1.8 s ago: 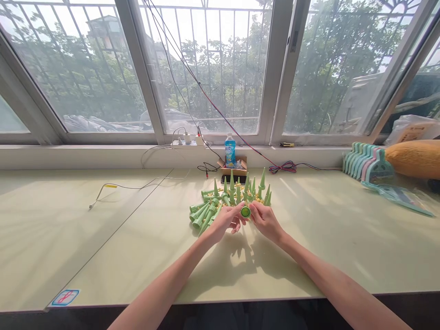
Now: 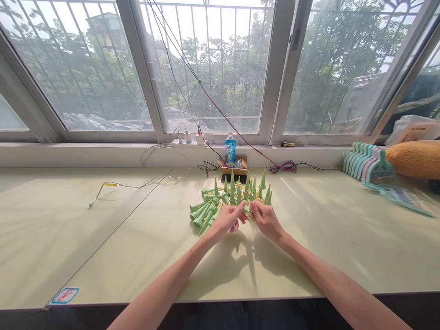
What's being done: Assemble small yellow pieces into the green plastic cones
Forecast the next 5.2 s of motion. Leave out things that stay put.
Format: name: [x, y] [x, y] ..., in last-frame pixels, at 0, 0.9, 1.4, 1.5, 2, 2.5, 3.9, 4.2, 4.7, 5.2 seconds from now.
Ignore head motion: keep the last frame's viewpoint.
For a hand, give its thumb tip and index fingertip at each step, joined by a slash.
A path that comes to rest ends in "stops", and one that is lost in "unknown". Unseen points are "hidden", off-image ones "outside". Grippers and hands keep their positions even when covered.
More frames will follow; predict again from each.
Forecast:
green plastic cone: [247, 210] [249, 220] [247, 216] [247, 216] [243, 217] [243, 217] [245, 208] [243, 209] [243, 214] [242, 215]
left hand: [246, 201]/[248, 221] [251, 211]/[242, 216] [249, 210]/[242, 216] [250, 209]/[241, 216] [247, 205]/[246, 206] [249, 207]/[249, 212] [246, 203]/[247, 207] [245, 202]/[243, 213] [246, 206]/[241, 218] [245, 207]/[240, 218]
right hand: [252, 203]/[257, 216] [252, 203]/[256, 217] [251, 201]/[257, 216] [251, 201]/[257, 216] [247, 205]/[254, 217] [247, 207]/[254, 219] [248, 205]/[258, 220] [243, 214]/[255, 221] [245, 220]/[249, 225] [245, 222]/[250, 225]

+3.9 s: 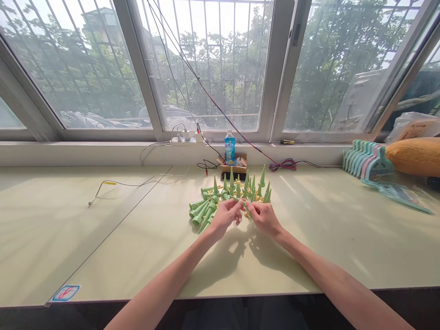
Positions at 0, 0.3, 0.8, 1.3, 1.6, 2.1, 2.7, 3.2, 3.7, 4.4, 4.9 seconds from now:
green plastic cone: [244, 206] [243, 207] [242, 212] [241, 213] [241, 213] [237, 210] [238, 213] [238, 215] [235, 214] [235, 210] [235, 210]
left hand: [246, 201]/[246, 205] [244, 200]/[242, 211] [245, 204]/[240, 216] [245, 205]/[240, 216] [245, 205]/[238, 216] [237, 201]/[234, 208] [239, 206]/[237, 211] [240, 207]/[235, 215] [238, 206]/[233, 213] [236, 196]/[232, 205] [247, 213]/[245, 215]
right hand: [247, 203]/[257, 217] [243, 212]/[254, 219] [244, 218]/[248, 222] [244, 220]/[249, 223] [244, 219]/[247, 223] [247, 215]/[247, 216] [250, 215]/[246, 214] [251, 215]/[248, 217] [250, 220]/[249, 220] [248, 211]/[247, 216] [247, 205]/[252, 211]

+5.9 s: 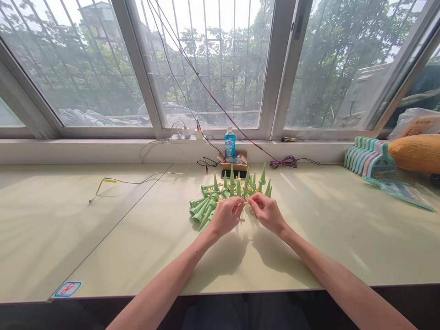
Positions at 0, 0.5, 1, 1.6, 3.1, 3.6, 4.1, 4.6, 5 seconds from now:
left hand: [243, 204]/[244, 208] [241, 199]/[239, 201] [240, 202]/[237, 196] [239, 206]/[238, 210] [241, 197]/[238, 204] [242, 198]/[240, 204] [244, 199]/[240, 207] stops
right hand: [249, 200]/[252, 207] [249, 200]/[252, 206] [250, 200]/[251, 202] [250, 201]/[249, 201] [248, 203]/[249, 208] [246, 204]/[247, 209] [246, 203]/[256, 215] [244, 209]/[245, 211] [244, 208]/[255, 216]

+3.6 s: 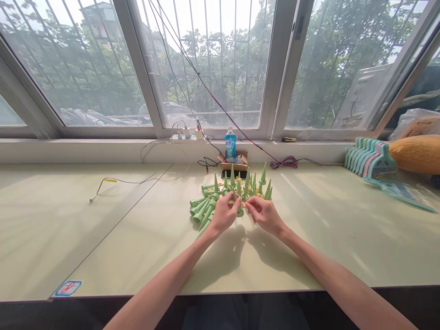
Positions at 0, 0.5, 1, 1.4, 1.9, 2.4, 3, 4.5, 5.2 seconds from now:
right hand: [247, 205]/[248, 210] [246, 203]/[256, 215] [244, 209]/[245, 211] [244, 208]/[255, 217] [246, 204]/[257, 218] [244, 208]/[246, 211] [245, 206]/[248, 215] [244, 208]/[252, 216] [244, 211]/[247, 213]

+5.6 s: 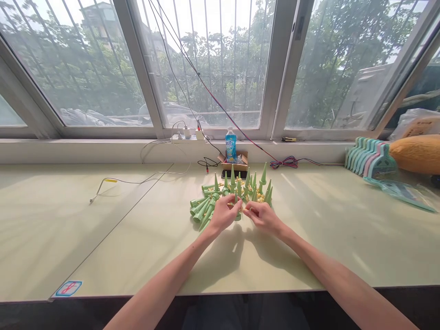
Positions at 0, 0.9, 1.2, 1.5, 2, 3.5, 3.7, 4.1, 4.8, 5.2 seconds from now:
green plastic cone: [237, 211] [237, 210] [237, 210] [238, 209] [238, 208] [244, 207] [245, 207] [247, 202] [247, 198] [247, 198]
left hand: [243, 201]/[241, 208] [244, 199]/[240, 207] [244, 201]/[241, 208] [245, 202]/[241, 209] [245, 202]/[241, 210] [244, 207]/[245, 210] [244, 207]/[244, 210] [246, 207]/[247, 205] [240, 203]/[243, 204] [230, 197]/[233, 195]

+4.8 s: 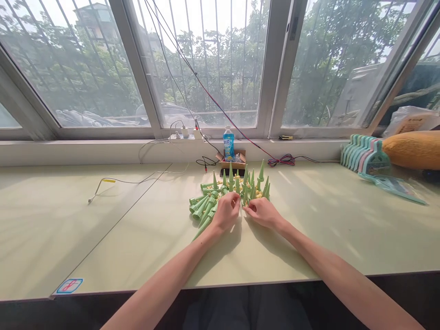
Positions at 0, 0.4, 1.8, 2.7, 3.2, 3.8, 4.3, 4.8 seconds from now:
green plastic cone: [245, 196] [245, 196] [245, 196] [245, 196] [245, 196] [242, 208] [244, 208] hidden
small yellow piece: hidden hidden hidden hidden [228, 204] [234, 198] [239, 202] [237, 203]
left hand: [239, 200]/[241, 201] [228, 194]/[231, 192] [231, 201]/[232, 206] [223, 192]/[229, 189] [233, 194]/[238, 194] [233, 193]/[237, 194] [246, 204]/[244, 206] [236, 197]/[232, 202]
right hand: [246, 208]/[252, 215] [247, 206]/[257, 213] [240, 217]/[250, 221] [240, 217]/[249, 223] [239, 215]/[239, 211] [241, 215]/[251, 214] [243, 214]/[243, 215] [240, 216]/[236, 203]

